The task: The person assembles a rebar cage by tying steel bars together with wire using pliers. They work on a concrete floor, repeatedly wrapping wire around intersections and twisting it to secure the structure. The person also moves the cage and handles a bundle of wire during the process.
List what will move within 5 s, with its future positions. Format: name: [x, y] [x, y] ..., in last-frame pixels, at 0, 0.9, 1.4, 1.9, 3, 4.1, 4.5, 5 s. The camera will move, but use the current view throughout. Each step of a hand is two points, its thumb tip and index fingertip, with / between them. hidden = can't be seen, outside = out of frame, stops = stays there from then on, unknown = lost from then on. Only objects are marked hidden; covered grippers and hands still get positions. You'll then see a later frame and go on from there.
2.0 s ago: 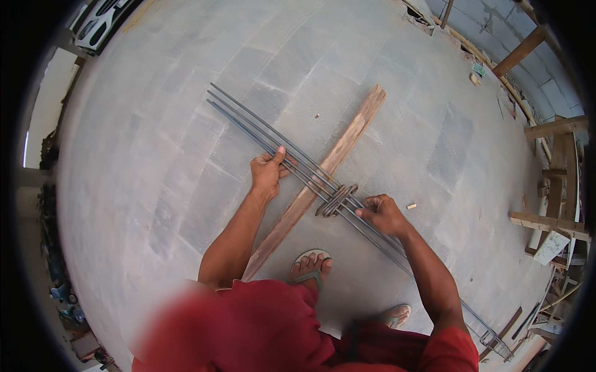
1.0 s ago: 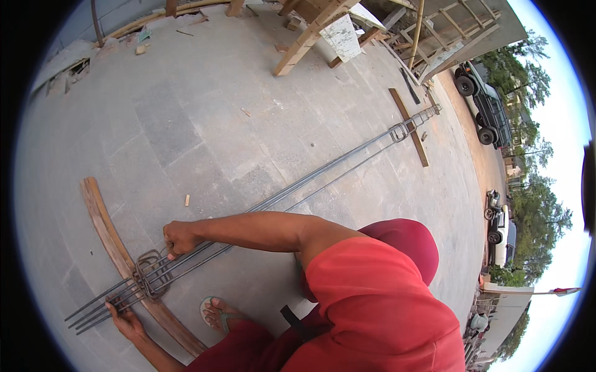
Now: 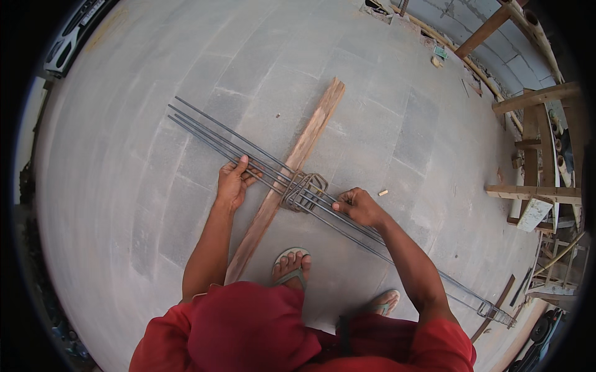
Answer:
bundle of long steel bars: [354, 223] [344, 217] [341, 216] [341, 218] [399, 255] [348, 222] [337, 218] [339, 218]
left hand: [246, 153]/[250, 161] [248, 161]/[257, 171] [263, 179]/[255, 184] [228, 159]/[206, 105] [214, 149]/[223, 152] [228, 160]/[234, 165] [259, 183]/[259, 193] [266, 186]/[264, 196]
right hand: [332, 207]/[342, 214] [332, 207]/[340, 208] [327, 222]/[337, 214] [325, 223]/[333, 215] [312, 204]/[313, 195] [326, 209]/[334, 208] [330, 210]/[342, 209] [330, 209]/[342, 208]

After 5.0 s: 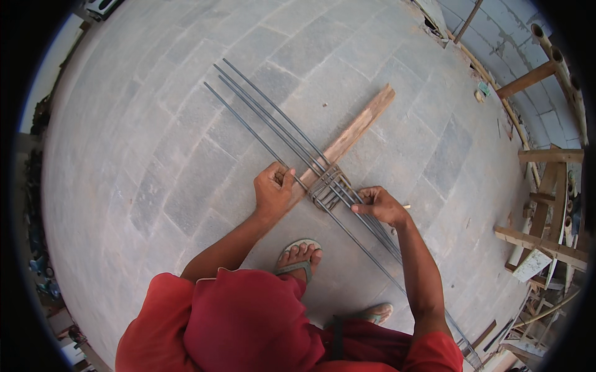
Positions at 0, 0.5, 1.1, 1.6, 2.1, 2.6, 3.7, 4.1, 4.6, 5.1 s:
bundle of long steel bars: [359, 219] [358, 217] [358, 221] [360, 220] [351, 213] [350, 206] [358, 218] [356, 218] [359, 222] [359, 222]
square steel stirrup: hidden hidden hidden [326, 179] [313, 164] [273, 132] stops
left hand: [293, 170]/[289, 180] [251, 137]/[248, 74] [252, 133]/[247, 74] [316, 187]/[312, 184] [300, 168]/[294, 173] [256, 131]/[252, 131] [209, 86]/[213, 89] [211, 85]/[198, 79] [242, 130]/[239, 72] [248, 130]/[241, 81]
right hand: [350, 209]/[363, 210] [350, 210]/[360, 210] [349, 209]/[355, 210] [337, 236]/[359, 195] [353, 226]/[359, 214] [355, 224]/[361, 211] [354, 197]/[362, 210] [352, 194]/[359, 208] [361, 208]/[363, 197] [365, 209]/[369, 197]

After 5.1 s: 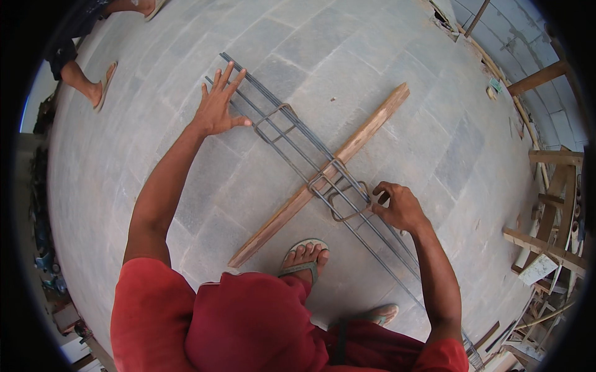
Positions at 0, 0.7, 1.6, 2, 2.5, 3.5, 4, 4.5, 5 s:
bundle of long steel bars: [368, 221] [371, 218] [382, 244] stops
square steel stirrup: [327, 178] [327, 178] [327, 178] [327, 178] [318, 175] [347, 209] stops
square steel stirrup: [349, 201] [350, 200] [344, 203] [375, 233] hidden hidden hidden hidden hidden
left hand: [252, 125]/[244, 75] [261, 132]/[258, 122] [317, 208]/[312, 132] unknown
right hand: [374, 209]/[377, 196] [375, 211]/[380, 197] [358, 209]/[366, 198] [377, 247]/[380, 248] [325, 176]/[318, 168] [353, 200]/[351, 204] [356, 199]/[349, 200] [349, 198]/[351, 201] [360, 194]/[350, 191]

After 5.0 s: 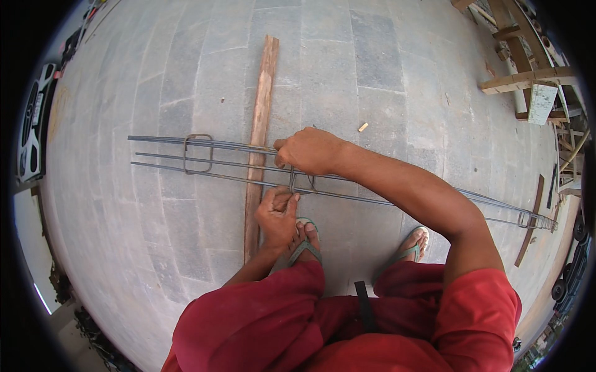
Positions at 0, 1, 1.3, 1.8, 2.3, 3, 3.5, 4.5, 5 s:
square steel stirrup: hidden [418, 193] [418, 194] [406, 189] [415, 190] [395, 189] [406, 187] stops
left hand: [297, 197]/[290, 191] [345, 239]/[343, 234] [318, 249]/[316, 240] [347, 236]/[328, 192] [369, 225]/[341, 168] [364, 233]/[361, 198] [336, 243]/[333, 235] [442, 282]/[433, 278] [421, 263]/[421, 257]
right hand: [295, 157]/[287, 161] [429, 214]/[437, 214] [417, 207]/[422, 206] [403, 203]/[411, 200] [420, 203]/[425, 198] [381, 202]/[393, 202] [401, 202]/[410, 200] [504, 259]/[485, 259] [507, 307]/[500, 315]

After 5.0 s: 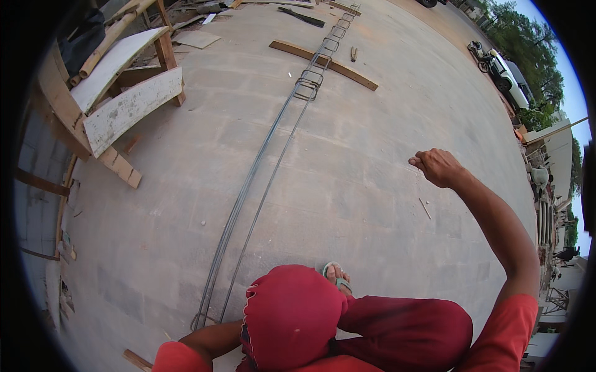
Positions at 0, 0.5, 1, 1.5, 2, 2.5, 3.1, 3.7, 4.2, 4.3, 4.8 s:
square steel stirrup: [305, 90] [305, 90] [302, 92] [303, 94] [281, 119] [242, 201] [231, 242] stops
left hand: [288, 304]/[284, 300] [276, 297]/[273, 294] [276, 295]/[268, 291] [301, 259]/[307, 269] [233, 283]/[193, 313] unknown
right hand: [407, 159]/[419, 164] [322, 125]/[325, 121] [309, 91]/[307, 83] [306, 84]/[305, 82] [282, 113]/[278, 107] [241, 194]/[244, 189] [238, 255]/[237, 247] [302, 137]/[298, 133] [315, 87]/[317, 83] [314, 88]/[316, 85] [312, 94]/[313, 89]

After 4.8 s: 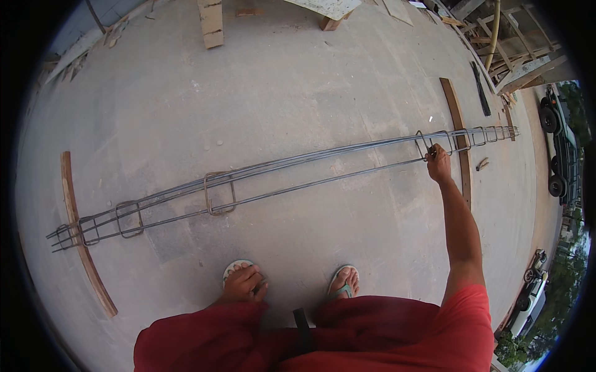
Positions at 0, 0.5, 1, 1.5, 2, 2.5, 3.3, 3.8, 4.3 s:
square steel stirrup: [425, 146] [403, 146] [373, 155] [328, 166] [315, 169] stops
square steel stirrup: [442, 142] [442, 142] [442, 142] [442, 142] [442, 142] [437, 143] [396, 151] [419, 144] [418, 147]
left hand: [266, 286]/[263, 277] [255, 235]/[226, 149] [300, 198]/[239, 161] [293, 190]/[233, 157] [280, 193]/[223, 162] [278, 193]/[224, 162] [283, 193]/[227, 162] [385, 188]/[349, 141] [379, 176]/[338, 138]
right hand: [426, 155]/[431, 152] [407, 158]/[413, 153] [372, 170]/[378, 165] [319, 184]/[328, 179] [307, 189]/[317, 178] [439, 144]/[445, 145] [395, 158]/[397, 156] [418, 150]/[419, 149] [414, 152]/[416, 150]

